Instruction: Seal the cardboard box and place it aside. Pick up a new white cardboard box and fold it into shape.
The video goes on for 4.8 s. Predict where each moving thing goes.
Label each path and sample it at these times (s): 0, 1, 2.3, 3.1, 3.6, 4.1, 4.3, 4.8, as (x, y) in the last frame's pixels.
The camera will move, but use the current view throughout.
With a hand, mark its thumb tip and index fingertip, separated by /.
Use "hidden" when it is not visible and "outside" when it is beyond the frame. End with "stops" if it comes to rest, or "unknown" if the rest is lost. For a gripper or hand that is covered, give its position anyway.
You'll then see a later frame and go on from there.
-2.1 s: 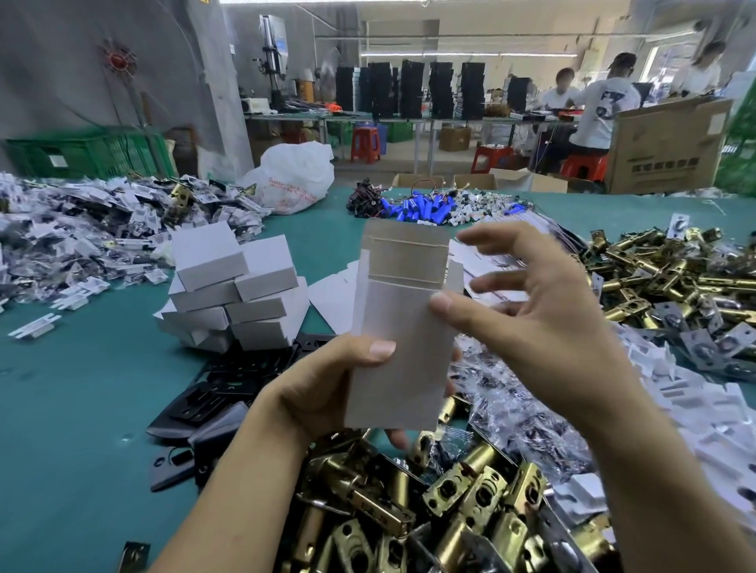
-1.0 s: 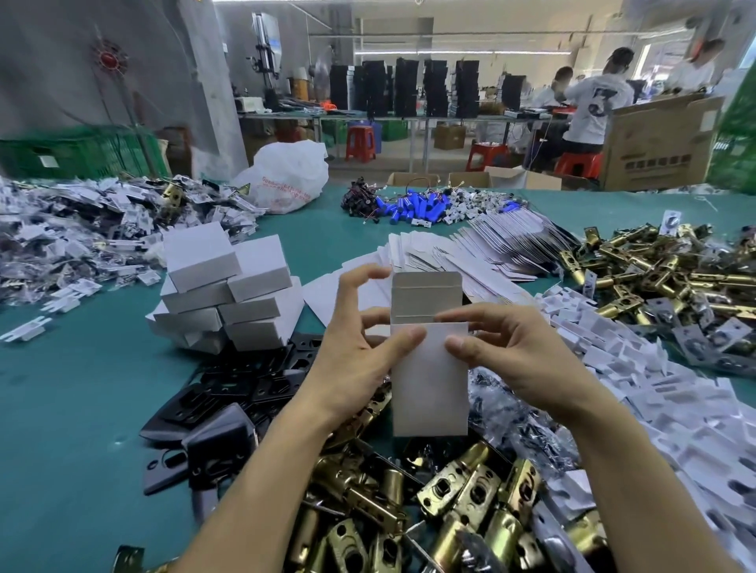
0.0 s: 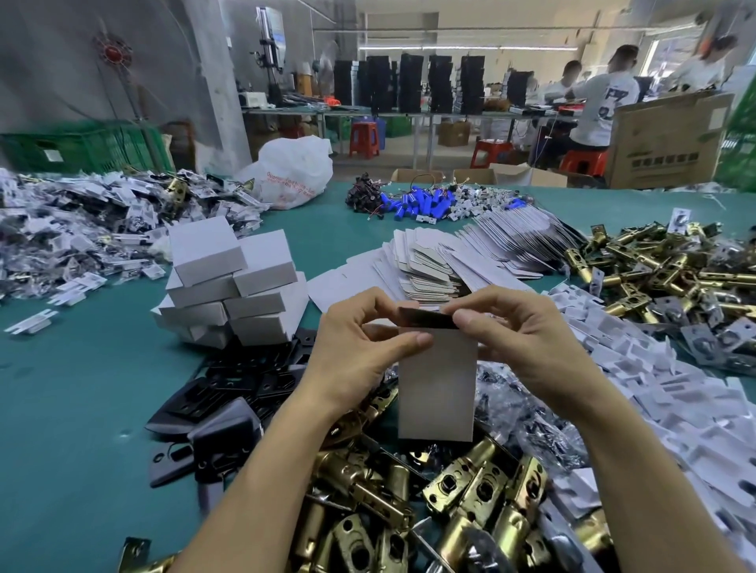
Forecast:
white cardboard box: (437, 380) (439, 379) (424, 371) (294, 226) (257, 240) (251, 244) stops
left hand: (432, 340)/(414, 326) (421, 315)/(422, 307) (427, 309)/(431, 298) (294, 220)/(313, 252) (237, 241)/(258, 263) (367, 293)/(379, 294) (385, 319)/(357, 298) (378, 323)/(323, 301)
right hand: (454, 317)/(444, 316) (455, 322)/(459, 317) (450, 339)/(442, 312) (433, 320)/(426, 297) (431, 327)/(422, 307) (435, 356)/(429, 354) (428, 369)/(421, 365) (424, 371)/(416, 362)

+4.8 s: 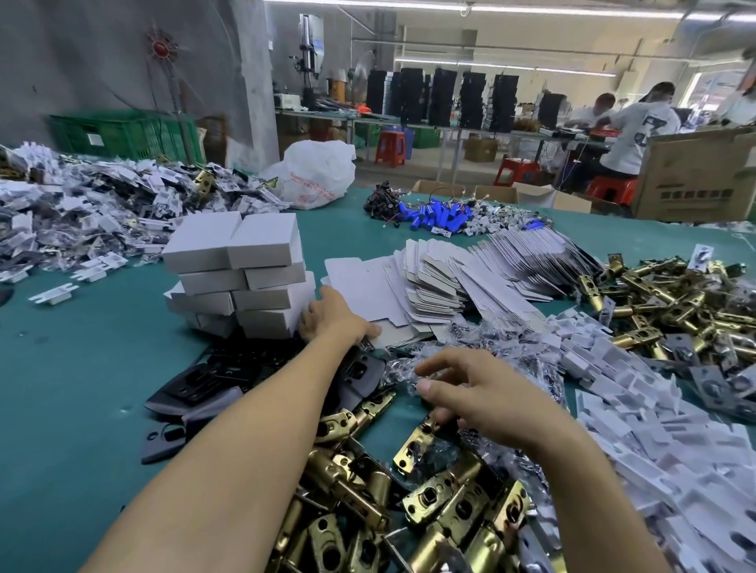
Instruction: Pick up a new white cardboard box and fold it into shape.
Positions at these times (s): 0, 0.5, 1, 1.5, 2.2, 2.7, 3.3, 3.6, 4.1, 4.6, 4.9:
white cardboard box: (360, 289) (359, 241) (436, 288) hidden hidden hidden (314, 303) (344, 309) (349, 306) (363, 302) (337, 303)
left hand: (380, 330)/(329, 302) (343, 281)/(351, 286) (422, 334)/(430, 342) (382, 256)/(441, 306) (347, 268)/(423, 305) (380, 263)/(374, 285) (447, 293)/(399, 266) (456, 293)/(420, 269) (469, 301)/(408, 264) (447, 295)/(390, 249) (443, 311)/(384, 247)
right hand: (417, 381)/(410, 371) (419, 381)/(414, 369) (472, 325)/(490, 296) (423, 346)/(406, 323) (388, 383)/(366, 325) (434, 349)/(390, 314) (395, 354)/(411, 277) (408, 363)/(432, 274) (409, 349)/(407, 285) (443, 310)/(445, 256) (423, 346)/(411, 259)

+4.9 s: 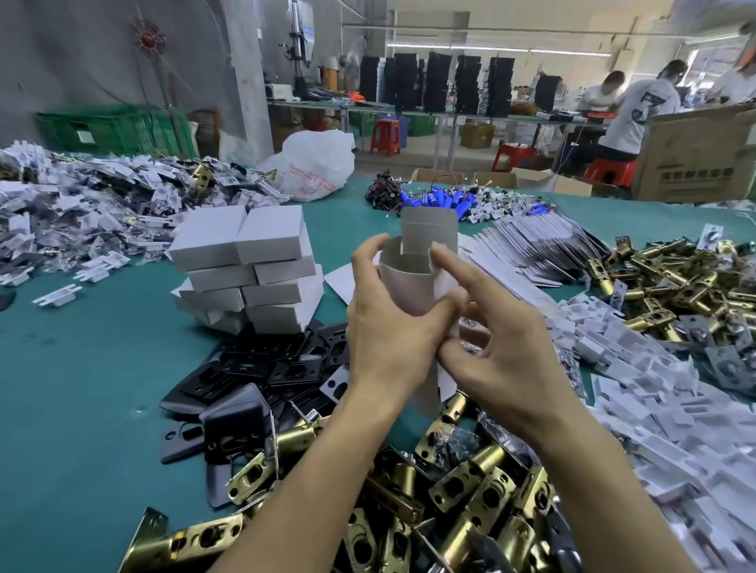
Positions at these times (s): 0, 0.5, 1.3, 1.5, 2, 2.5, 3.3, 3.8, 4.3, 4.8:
white cardboard box: (423, 295) (452, 315) (472, 325) (464, 321) (460, 312) (469, 311) (450, 297) (444, 302) (450, 302) (442, 262)
left hand: (465, 300)/(401, 237) (490, 319)/(452, 285) (491, 371)/(458, 261) (488, 352)/(452, 266) (480, 342)/(435, 247) (470, 351)/(440, 249) (474, 316)/(399, 228) (468, 320)/(442, 261) (448, 317)/(452, 243) (448, 241)/(448, 280)
right hand: (444, 337)/(430, 248) (462, 351)/(438, 299) (493, 297)/(466, 257) (479, 283)/(447, 257) (463, 289)/(471, 279) (484, 281)/(497, 290) (458, 308)/(463, 268) (451, 313)/(449, 275) (446, 317)/(448, 286) (463, 314)/(484, 255)

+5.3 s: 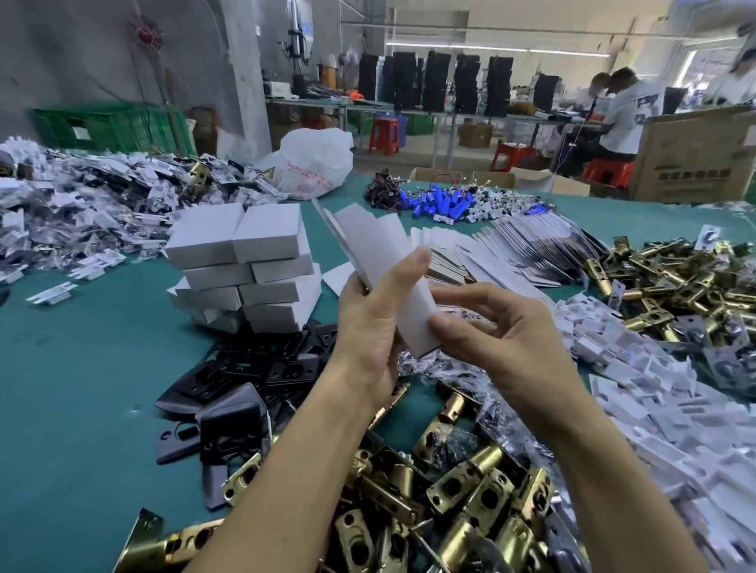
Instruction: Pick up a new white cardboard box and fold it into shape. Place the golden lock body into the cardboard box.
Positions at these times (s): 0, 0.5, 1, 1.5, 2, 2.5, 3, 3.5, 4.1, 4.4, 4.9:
white cardboard box: (390, 278) (382, 265) (413, 292) (396, 289) (360, 258) (345, 227) (438, 329) (459, 365) (465, 359) (450, 337) (412, 298)
golden lock body: hidden hidden hidden hidden hidden (368, 383) (554, 258) (522, 296) (493, 299) hidden hidden
left hand: (430, 257)/(418, 264) (434, 268)/(424, 266) (442, 263)/(454, 263) (439, 285)/(385, 261) (370, 244)/(356, 247) (357, 214)/(351, 224) (449, 331)/(438, 317) (460, 375)/(467, 352) (460, 375)/(475, 343) (462, 350)/(464, 325) (441, 305)/(421, 284)
right hand: (435, 327)/(425, 298) (384, 331)/(388, 262) (433, 301)/(449, 240) (431, 345)/(441, 287) (354, 426)/(337, 388) (365, 396)/(365, 382) (595, 248)/(609, 223) (556, 258)/(572, 230) (494, 274)/(503, 252) (471, 286)/(459, 282) (564, 350)/(547, 337)

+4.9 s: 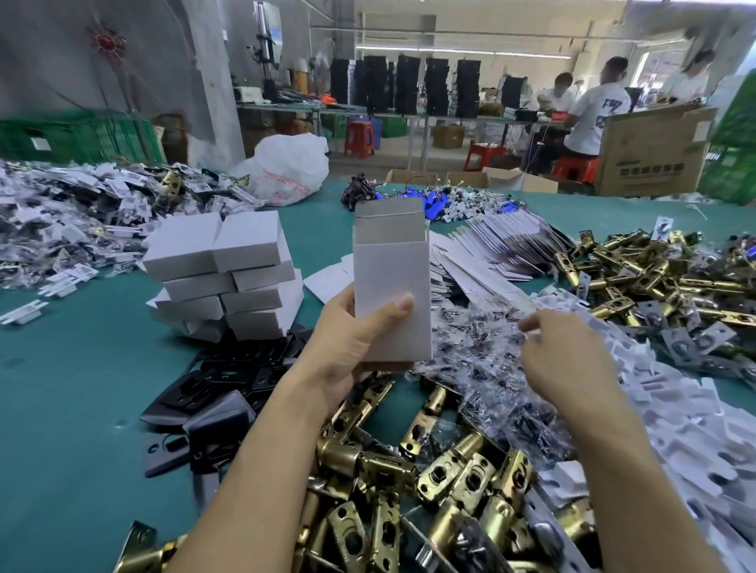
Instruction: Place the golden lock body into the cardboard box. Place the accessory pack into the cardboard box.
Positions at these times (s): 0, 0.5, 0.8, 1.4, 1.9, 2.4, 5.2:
white cardboard box: (392, 298) (405, 307) (409, 310) (411, 313) (421, 325) (439, 342) hidden
small white plastic insert: hidden hidden hidden hidden (540, 308) (496, 258) hidden
left hand: (419, 303)/(400, 284) (424, 317)/(412, 288) (427, 318)/(418, 290) (429, 322)/(419, 292) (440, 342)/(429, 311) (441, 361)/(451, 340) unknown
right hand: (536, 339)/(521, 328) (571, 395)/(554, 370) (572, 388)/(556, 371) (574, 385)/(562, 374) (544, 300)/(538, 259) (492, 264)/(502, 214) unknown

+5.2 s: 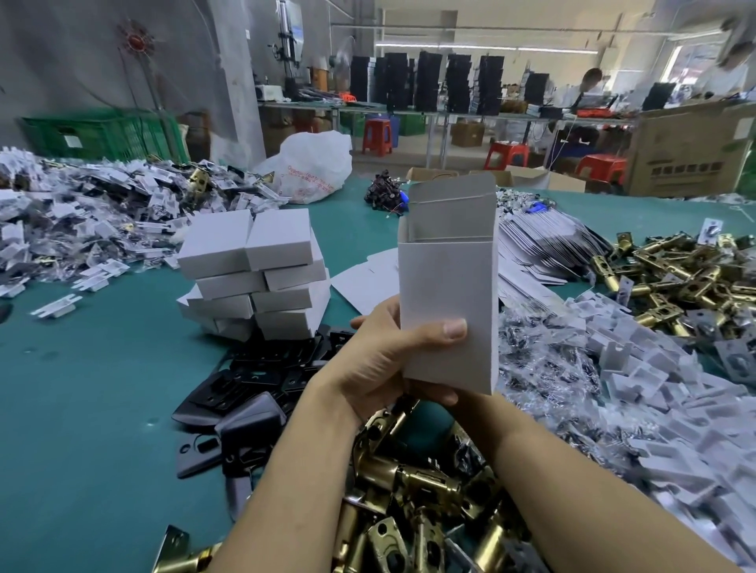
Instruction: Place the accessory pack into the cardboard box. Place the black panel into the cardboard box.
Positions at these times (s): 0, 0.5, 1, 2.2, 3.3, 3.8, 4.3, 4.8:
white cardboard box: hidden (447, 303) (468, 326) (474, 343) (429, 308) (463, 347) (470, 354) (465, 341)
black strike panel: hidden (518, 286) (554, 263) (503, 305) hidden hidden hidden hidden
clear accessory pack of screws: hidden hidden hidden hidden (526, 353) (548, 285) (477, 299) hidden

